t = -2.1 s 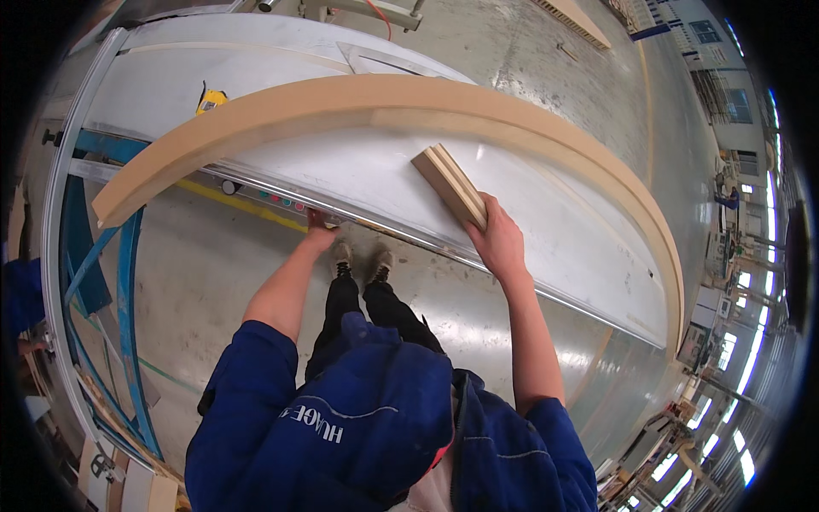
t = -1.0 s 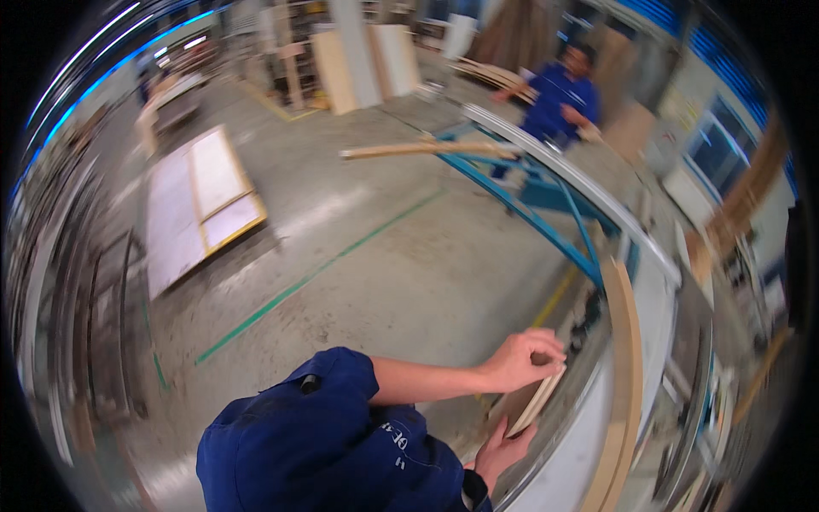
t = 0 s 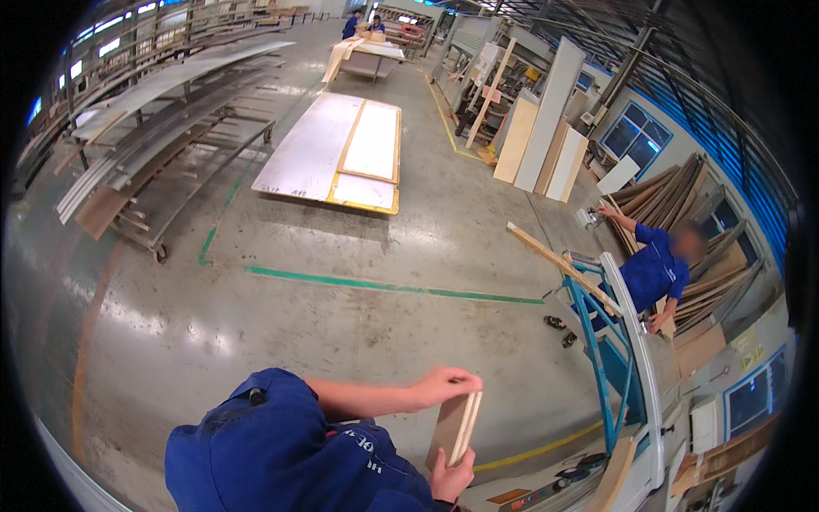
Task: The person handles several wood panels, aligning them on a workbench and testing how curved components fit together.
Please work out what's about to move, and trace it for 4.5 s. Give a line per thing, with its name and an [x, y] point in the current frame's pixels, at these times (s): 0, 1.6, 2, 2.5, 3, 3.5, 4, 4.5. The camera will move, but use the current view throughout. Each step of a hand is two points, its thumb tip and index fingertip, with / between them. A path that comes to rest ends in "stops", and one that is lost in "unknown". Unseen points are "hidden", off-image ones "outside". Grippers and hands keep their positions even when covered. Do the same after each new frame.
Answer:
short grooved wood block with white face: [454, 429] [471, 472] [466, 474] [451, 472] [438, 493] outside [464, 501] [442, 502]
left hand: [476, 391]/[479, 388] [454, 486]/[480, 448] [451, 481]/[474, 453] [441, 459]/[445, 455] [441, 480]/[433, 479] [443, 508]/[442, 494] [436, 508]/[449, 491] [421, 502]/[435, 487]
right hand: [440, 451]/[462, 445] [467, 492]/[464, 473] [457, 493]/[457, 477] [469, 487]/[472, 473] [478, 503]/[477, 491] outside/[474, 507] [500, 507]/[488, 495] [470, 508]/[457, 495]

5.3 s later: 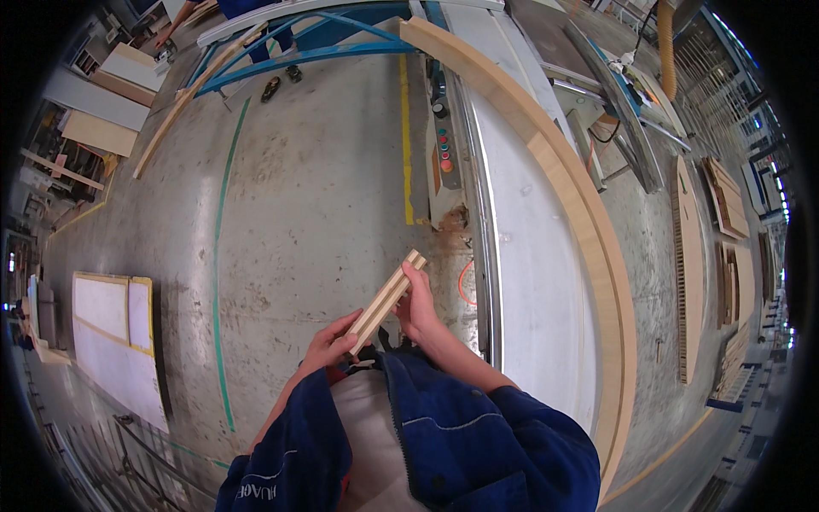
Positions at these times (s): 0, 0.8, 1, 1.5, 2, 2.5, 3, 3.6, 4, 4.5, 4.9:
short grooved wood block with white face: [385, 302] [380, 297] [379, 289] [382, 291] [384, 292] [386, 265] [319, 297] [283, 427] [251, 491] outside outside
left hand: [354, 335]/[360, 312] [360, 342]/[356, 306] [361, 340]/[355, 299] [365, 348]/[359, 301] [369, 348]/[363, 304] [385, 316]/[369, 279] [341, 338]/[315, 308] [267, 465]/[261, 442] outside outside outside
right hand: [407, 264]/[404, 267] [402, 265]/[386, 269] [391, 270]/[372, 270] [388, 275]/[374, 273] [394, 275]/[375, 275] [393, 240]/[377, 249] [318, 268]/[308, 287] [262, 415]/[265, 417] [229, 484]/[234, 485] [225, 510]/[231, 510] outside

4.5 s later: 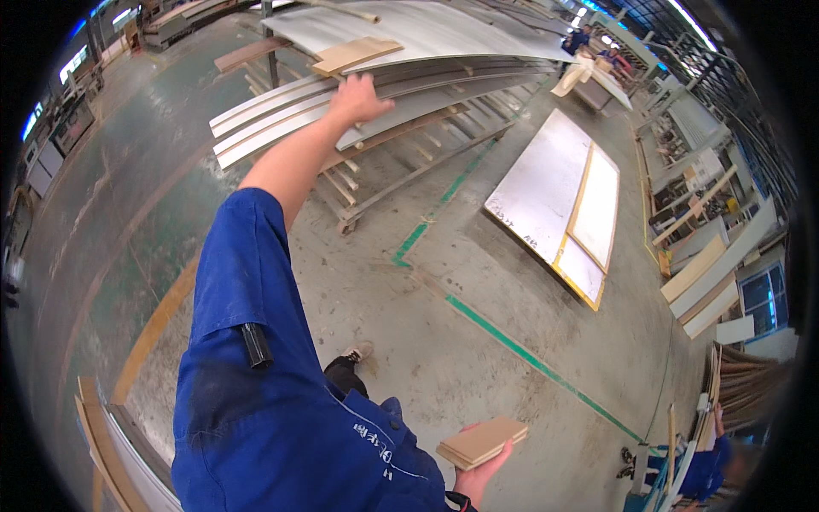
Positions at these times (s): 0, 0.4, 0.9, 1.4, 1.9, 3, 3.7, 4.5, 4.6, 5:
short grooved wood block with white face: [482, 443] [460, 370] [465, 368] [464, 371] [465, 365] [493, 447] outside outside outside outside
short mitred MDF piece: [354, 51] [360, 48] [361, 55] [352, 50] [361, 47] [415, 72] [570, 462] outside outside outside
short slightly curved MDF strip: [363, 58] [367, 52] [370, 59] [367, 55] [379, 53] hidden hidden outside outside outside
left hand: [390, 104]/[364, 83] [362, 74]/[329, 53] [361, 76]/[331, 66] [353, 67]/[328, 47] [357, 70]/[353, 39] [390, 71]/[382, 67] [560, 447]/[554, 453] outside outside outside
right hand: [513, 436]/[496, 424] [490, 365]/[467, 357] [495, 364]/[473, 355] [496, 368]/[472, 358] [497, 363]/[473, 353] [514, 456]/[502, 434] outside outside outside outside

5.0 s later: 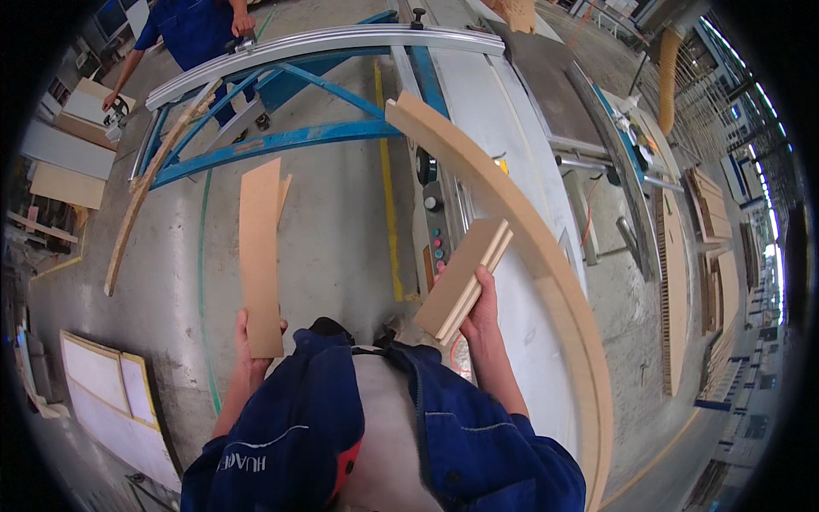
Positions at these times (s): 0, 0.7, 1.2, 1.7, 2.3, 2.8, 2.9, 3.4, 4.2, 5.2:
short grooved wood block with white face: [465, 279] [509, 113] [491, 147] [503, 134] stops
short mitred MDF piece: [260, 256] [288, 135] [306, 94] [333, 81] [355, 74] [359, 73] [367, 68] [391, 85] [326, 68] [296, 137]
short slightly curved MDF strip: [278, 237] [309, 122] [328, 82] [358, 69] [379, 65] [381, 63] [383, 62] [403, 89] [437, 100] [437, 108]
long curved wooden arch: [563, 282] [563, 282] [563, 282] [563, 282] [523, 259] [511, 183] [508, 171] stops
left hand: [236, 308]/[259, 297] [255, 164]/[281, 169] [273, 114]/[295, 126] [298, 91]/[313, 107] [326, 70]/[334, 91] [329, 71]/[335, 87] [338, 67]/[341, 79] [357, 81]/[360, 82] [333, 84]/[336, 75] [309, 142]/[309, 144]
right hand: [480, 266]/[456, 259] [488, 110]/[525, 98] [487, 153]/[502, 134] [480, 131]/[504, 114] [415, 129]/[421, 107] [404, 104]/[422, 85] [385, 82]/[408, 77] [396, 77]/[395, 76] [452, 81]/[436, 75] [451, 90]/[434, 85]

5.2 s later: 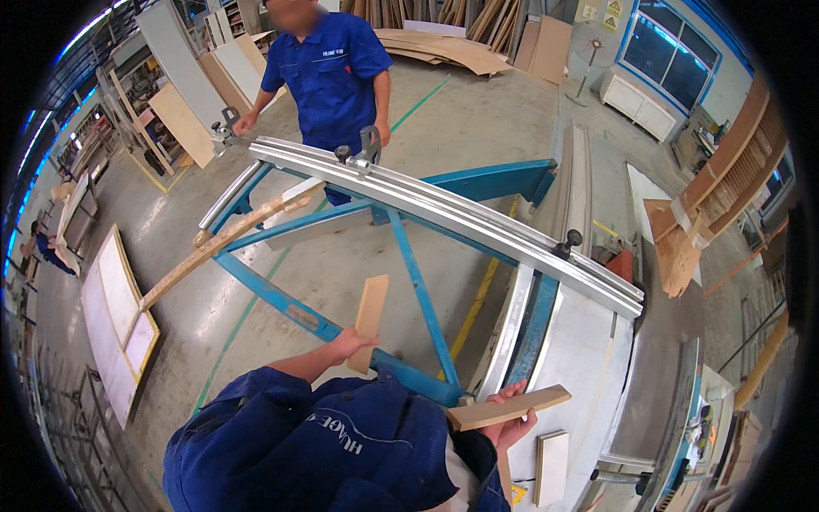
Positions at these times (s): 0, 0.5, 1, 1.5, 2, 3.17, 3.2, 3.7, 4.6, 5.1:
short mitred MDF piece: [367, 323] [357, 315] [359, 320] [369, 325] [442, 315] [490, 398] [493, 397] [458, 384] [430, 389] [422, 378]
short slightly curved MDF strip: [511, 408] [513, 403] [557, 388] [547, 390] [547, 385] [547, 394] stops
left hand: [375, 341]/[377, 335] [361, 337]/[364, 330] [363, 339]/[368, 333] [376, 344]/[377, 340] [422, 349]/[421, 343] [453, 408]/[489, 375] [458, 411]/[494, 376] [440, 405]/[470, 366] [455, 391]/[458, 370] [455, 358]/[451, 355]
right hand: [534, 408]/[526, 382] [548, 402]/[532, 375] [555, 377]/[571, 378] [543, 386]/[560, 383] [544, 360]/[564, 347] [545, 388]/[526, 395] [548, 386]/[529, 394] [491, 411]/[514, 397] [472, 416]/[500, 400] [475, 416]/[504, 401]

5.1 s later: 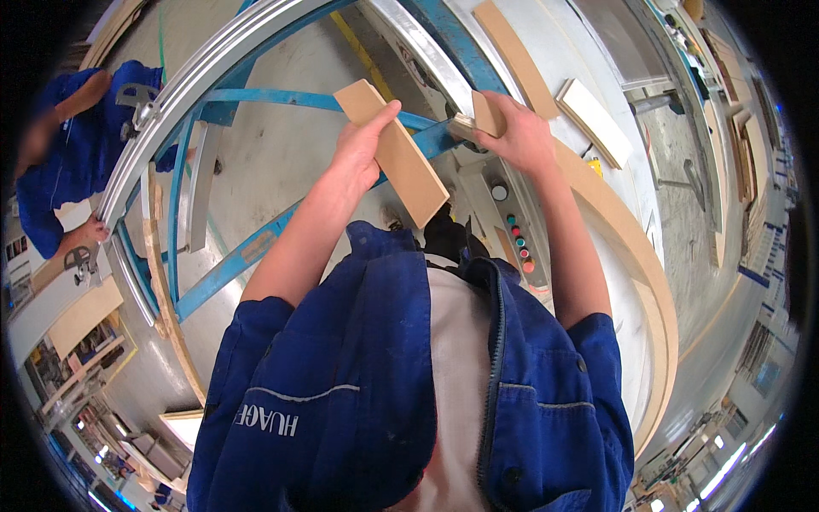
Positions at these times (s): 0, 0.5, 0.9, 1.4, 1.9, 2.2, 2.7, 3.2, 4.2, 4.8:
short mitred MDF piece: [393, 154] [403, 143] [365, 135] [375, 118] [446, 121] stops
long curved wooden arch: [621, 220] [623, 220] [608, 195] [608, 195] [633, 212] [639, 217] [640, 217] [638, 213] [648, 219] [646, 219]
left hand: [395, 102]/[390, 108] [426, 99]/[388, 85] [342, 76]/[396, 66] [353, 76]/[401, 60] [443, 151]/[443, 94] [441, 153]/[442, 98] [440, 150]/[441, 98] [444, 138]/[442, 98] stops
right hand: [479, 131]/[487, 94] [476, 135]/[484, 95] [425, 197]/[428, 137] [397, 221]/[394, 182] [489, 136]/[497, 96] [478, 137]/[474, 92] [473, 135]/[473, 91] [472, 127]/[466, 88] [480, 112]/[466, 89] [500, 96]/[488, 87]

